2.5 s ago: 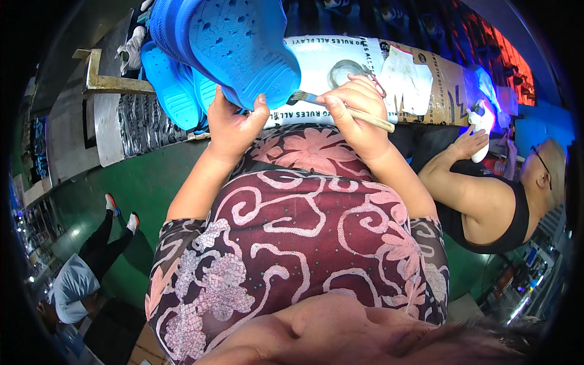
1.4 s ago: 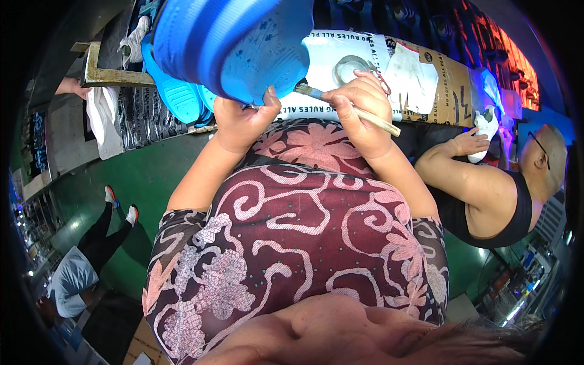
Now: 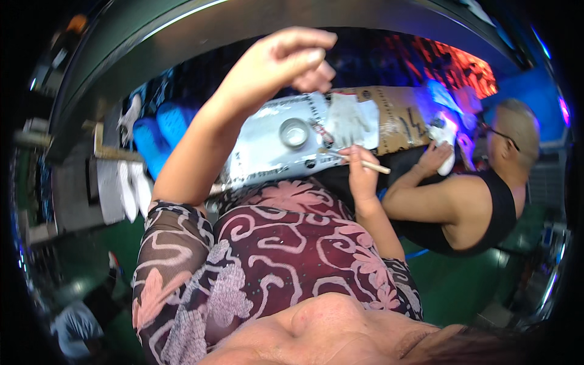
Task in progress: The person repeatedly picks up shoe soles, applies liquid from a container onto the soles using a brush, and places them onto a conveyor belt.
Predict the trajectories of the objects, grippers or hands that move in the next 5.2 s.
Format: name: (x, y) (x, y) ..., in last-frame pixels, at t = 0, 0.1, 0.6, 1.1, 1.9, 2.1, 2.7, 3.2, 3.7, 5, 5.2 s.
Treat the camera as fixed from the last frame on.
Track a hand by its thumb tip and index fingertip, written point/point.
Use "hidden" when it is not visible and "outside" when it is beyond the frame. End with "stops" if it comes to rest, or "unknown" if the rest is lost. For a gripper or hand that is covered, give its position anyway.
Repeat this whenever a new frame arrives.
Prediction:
wooden-handled brush: (356, 161) (357, 158) (326, 136) (324, 134) (302, 160) (297, 162) (299, 162) (299, 167) (327, 169) (327, 158) (323, 158)
blue shoe sole: (177, 124) (177, 124) (182, 148) (183, 152) (204, 120) (206, 125) (210, 127) (210, 131) (254, 159) hidden hidden
left hand: (318, 55)/(330, 51) (248, 108)/(248, 89) (177, 167)/(168, 165) (177, 171)/(182, 165) (238, 155)/(218, 133) (243, 157)/(222, 135) (243, 156)/(227, 140) (244, 157)/(228, 141) (249, 158)/(242, 141) (149, 180)/(140, 171) (153, 184)/(141, 178)
right hand: (353, 148)/(342, 155) (355, 145)/(343, 152) (316, 130)/(315, 132) (313, 129)/(314, 133) (293, 150)/(290, 154) (283, 153)/(282, 158) (285, 152)/(286, 158) (282, 162)/(284, 164) (286, 158)/(291, 160) (318, 147)/(311, 155) (315, 147)/(307, 154)

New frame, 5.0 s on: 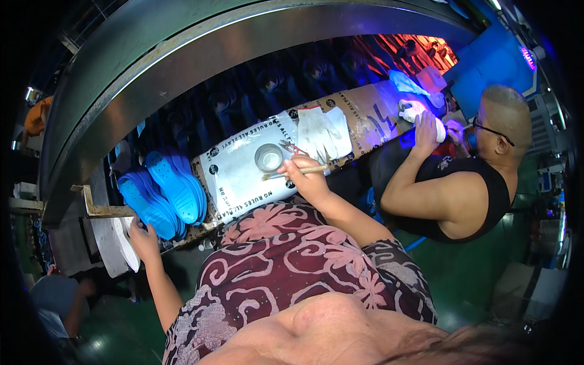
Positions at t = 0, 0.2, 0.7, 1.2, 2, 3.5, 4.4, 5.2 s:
wooden-handled brush: (297, 172) (293, 172) (295, 170) (275, 180) (265, 185) (305, 177) (294, 174) (284, 167)
blue shoe sole: (148, 204) (148, 204) (137, 211) (178, 163) (191, 162) (263, 88) hidden hidden
blue shoe sole: (178, 185) (178, 185) (178, 185) (178, 185) (178, 185) (178, 185) (178, 185) (173, 170)
left hand: (146, 223)/(136, 216) (150, 227)/(139, 223) (151, 228)/(156, 219) (213, 192)/(201, 180) (220, 196)/(208, 182) (250, 91)/(260, 69) (168, 207)/(159, 200) (202, 198)/(197, 188)
right hand: (285, 164)/(282, 172) (282, 164)/(278, 172) (288, 159)/(283, 169) (261, 171)/(262, 179) (251, 182)/(255, 185) (296, 163)/(291, 174) (289, 160)/(284, 170) (280, 150)/(273, 165)

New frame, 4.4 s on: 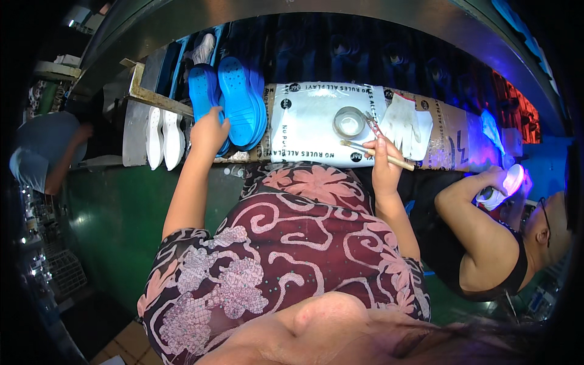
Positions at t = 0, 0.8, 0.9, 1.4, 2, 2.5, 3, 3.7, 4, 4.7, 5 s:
wooden-handled brush: (377, 155) (378, 147) (377, 146) (357, 152) (361, 152) (359, 152) (358, 153) (391, 168) (388, 160) (381, 152) (392, 137)
blue shoe sole: (240, 102) (259, 88) (264, 86) (285, 81) (281, 85) (274, 99) (268, 121) (397, 78) hidden hidden hidden
left hand: (227, 119)/(220, 108) (277, 130)/(273, 116) (285, 128)/(277, 109) (301, 131)/(289, 104) (299, 134)/(288, 110) (305, 134)/(302, 119) (302, 133)/(302, 120) (381, 115)/(383, 80) outside/(468, 2) (200, 131)/(193, 126) (193, 126)/(190, 124)
right hand: (380, 141)/(368, 146) (383, 130)/(367, 138) (377, 131)/(363, 138) (347, 139)/(346, 147) (348, 140)/(347, 145) (346, 143)/(345, 145) (345, 143)/(344, 147) (386, 148)/(374, 154) (391, 147)/(378, 151) (378, 138)/(366, 143) (391, 126)/(382, 130)

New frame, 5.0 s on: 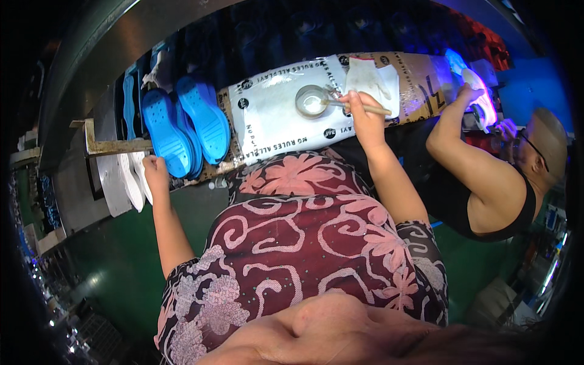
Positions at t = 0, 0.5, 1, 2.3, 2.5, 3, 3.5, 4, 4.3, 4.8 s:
wooden-handled brush: (355, 106) (324, 103) (332, 102) (310, 131) (303, 136) (301, 137) (340, 128) (351, 129) (347, 127) (329, 127)
blue shoe sole: (166, 133) (170, 140) (177, 118) (218, 97) (220, 99) (226, 100) (191, 77) outside hidden hidden
left hand: (160, 159)/(157, 158) (164, 164)/(169, 154) (208, 139)/(201, 128) (239, 138)/(225, 118) (242, 138)/(227, 118) (243, 139)/(230, 124) (232, 126)/(211, 102) outside (281, 53)/(286, 34) (198, 144)/(190, 144)
right hand: (350, 95)/(342, 102) (314, 97)/(319, 103) (328, 91)/(322, 98) (295, 123)/(296, 128) (287, 129)/(288, 134) (284, 133)/(288, 135) (328, 115)/(322, 122) (351, 115)/(338, 125) (344, 114)/(333, 122) (322, 114)/(311, 124)

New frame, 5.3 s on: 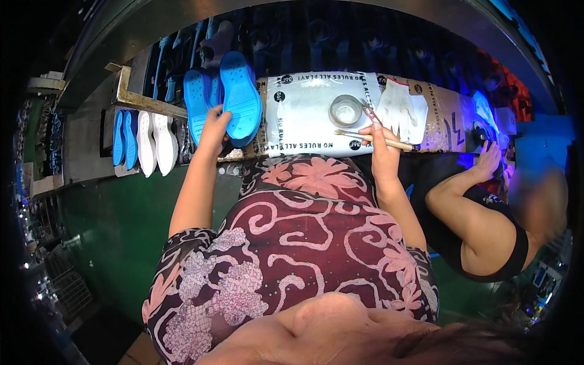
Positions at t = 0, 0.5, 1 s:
wooden-handled brush: (373, 139) (368, 136) (353, 142)
blue shoe sole: (240, 97) (272, 76) (299, 81)
left hand: (231, 114)/(228, 114) (280, 119)/(272, 102) (292, 122)/(283, 104)
right hand: (376, 125)/(361, 132) (365, 120)/(351, 131) (344, 130)/(340, 138)

